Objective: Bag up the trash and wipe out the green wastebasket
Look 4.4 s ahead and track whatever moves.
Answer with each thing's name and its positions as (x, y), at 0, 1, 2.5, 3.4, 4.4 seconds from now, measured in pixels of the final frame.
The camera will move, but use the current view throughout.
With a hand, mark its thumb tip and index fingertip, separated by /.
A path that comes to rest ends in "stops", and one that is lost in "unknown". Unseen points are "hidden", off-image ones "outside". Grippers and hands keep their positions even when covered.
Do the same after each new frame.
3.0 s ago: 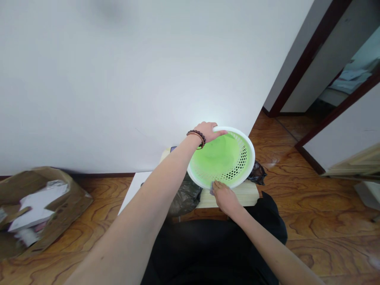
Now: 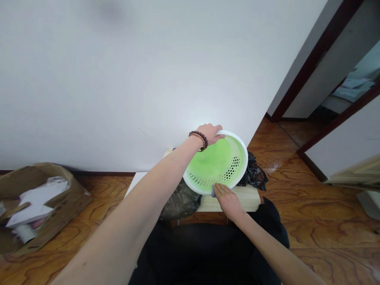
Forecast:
small grey-purple wiping cloth: (214, 192) (203, 192) (202, 192) (217, 191) (214, 192)
left hand: (226, 137)/(219, 131) (223, 137)/(217, 131) (225, 138)/(219, 132) (218, 135)/(213, 132) (226, 136)/(217, 132)
right hand: (220, 196)/(213, 187) (211, 196)/(203, 187) (210, 197)/(202, 186) (224, 195)/(216, 187) (219, 195)/(213, 187)

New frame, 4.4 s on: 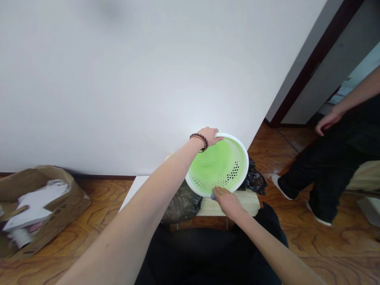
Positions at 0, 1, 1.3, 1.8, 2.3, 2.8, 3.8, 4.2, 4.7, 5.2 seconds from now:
small grey-purple wiping cloth: (214, 195) (194, 191) (213, 195) (199, 194) (195, 193) (209, 194) (192, 190) (212, 195) (205, 194) (198, 192)
right hand: (219, 197)/(213, 190) (197, 195)/(194, 183) (220, 200)/(212, 190) (204, 198)/(200, 187) (196, 196)/(195, 185) (213, 199)/(210, 189) (194, 194)/(194, 184) (218, 198)/(212, 190) (210, 198)/(204, 189) (202, 197)/(200, 186)

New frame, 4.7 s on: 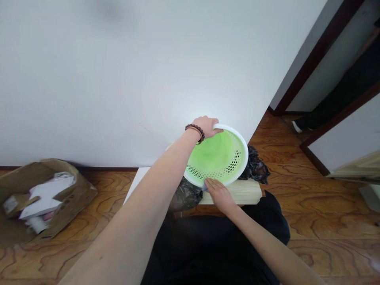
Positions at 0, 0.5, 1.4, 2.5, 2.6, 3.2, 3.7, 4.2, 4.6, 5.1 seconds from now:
small grey-purple wiping cloth: (205, 186) (199, 183) (226, 184) (225, 185) (223, 184) (208, 185) (231, 178) (207, 187) (209, 186) (211, 186)
left hand: (224, 131)/(215, 127) (225, 132)/(217, 128) (219, 131)/(231, 121) (224, 131)/(224, 122) (229, 131)/(222, 123) (233, 133)/(224, 126) (237, 132)/(222, 132) (234, 132)/(220, 132) (236, 132)/(223, 131) (234, 132)/(220, 133)
right hand: (211, 190)/(204, 181) (203, 188)/(200, 178) (230, 186)/(225, 178) (231, 188)/(224, 179) (230, 188)/(224, 179) (212, 189)/(208, 180) (236, 180)/(233, 173) (213, 190)/(208, 181) (214, 189)/(210, 179) (218, 190)/(211, 181)

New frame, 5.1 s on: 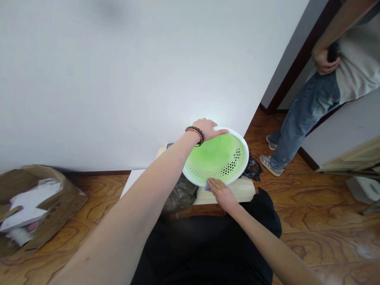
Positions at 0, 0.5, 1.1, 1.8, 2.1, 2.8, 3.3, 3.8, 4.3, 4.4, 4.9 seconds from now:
small grey-purple wiping cloth: (208, 186) (196, 182) (209, 185) (211, 184) (194, 182) (193, 182) (203, 184) (212, 185) (198, 183) (206, 184) (197, 183)
right hand: (214, 189)/(207, 181) (199, 187)/(197, 177) (215, 187)/(209, 179) (218, 188)/(212, 180) (196, 185)/(195, 176) (197, 185)/(196, 176) (206, 187)/(204, 178) (217, 188)/(212, 180) (201, 187)/(200, 178) (210, 188)/(207, 179) (199, 190)/(199, 179)

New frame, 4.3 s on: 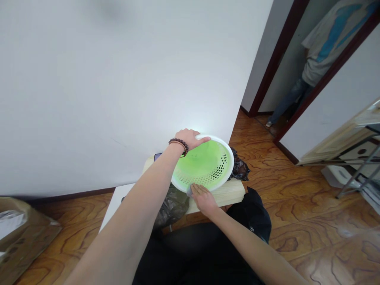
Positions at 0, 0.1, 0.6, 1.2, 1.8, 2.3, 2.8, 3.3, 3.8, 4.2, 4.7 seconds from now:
small grey-purple wiping cloth: (190, 192) (198, 192) (189, 192) (183, 190) (194, 191) (203, 190) (194, 192) (186, 189) (204, 191) (184, 190) (191, 191)
right hand: (194, 196)/(191, 186) (203, 195)/(198, 187) (191, 199)/(190, 187) (186, 194)/(185, 183) (199, 195)/(194, 186) (209, 194)/(203, 186) (202, 195)/(195, 187) (191, 193)/(187, 183) (212, 193)/(204, 186) (190, 194)/(187, 183) (197, 194)/(193, 185)

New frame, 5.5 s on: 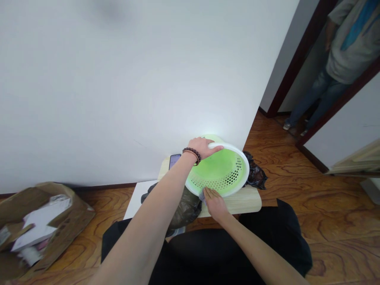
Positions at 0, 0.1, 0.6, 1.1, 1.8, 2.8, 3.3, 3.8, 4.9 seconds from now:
small grey-purple wiping cloth: (202, 195) (203, 195) (201, 196) (205, 196) (198, 193) (207, 195) (201, 192) (208, 199) (218, 196)
left hand: (222, 149)/(213, 144) (222, 149)/(213, 146) (224, 151)/(216, 147) (219, 146)/(210, 143) (218, 138)/(212, 136) (215, 139)/(207, 137) (215, 140)/(206, 140) (209, 144)/(225, 138) (215, 139)/(212, 133)
right hand: (208, 199)/(204, 190) (208, 199)/(204, 190) (205, 199)/(202, 189) (207, 200)/(204, 190) (201, 197)/(199, 186) (211, 200)/(207, 190) (204, 198)/(202, 186) (213, 203)/(207, 194) (222, 201)/(216, 192)

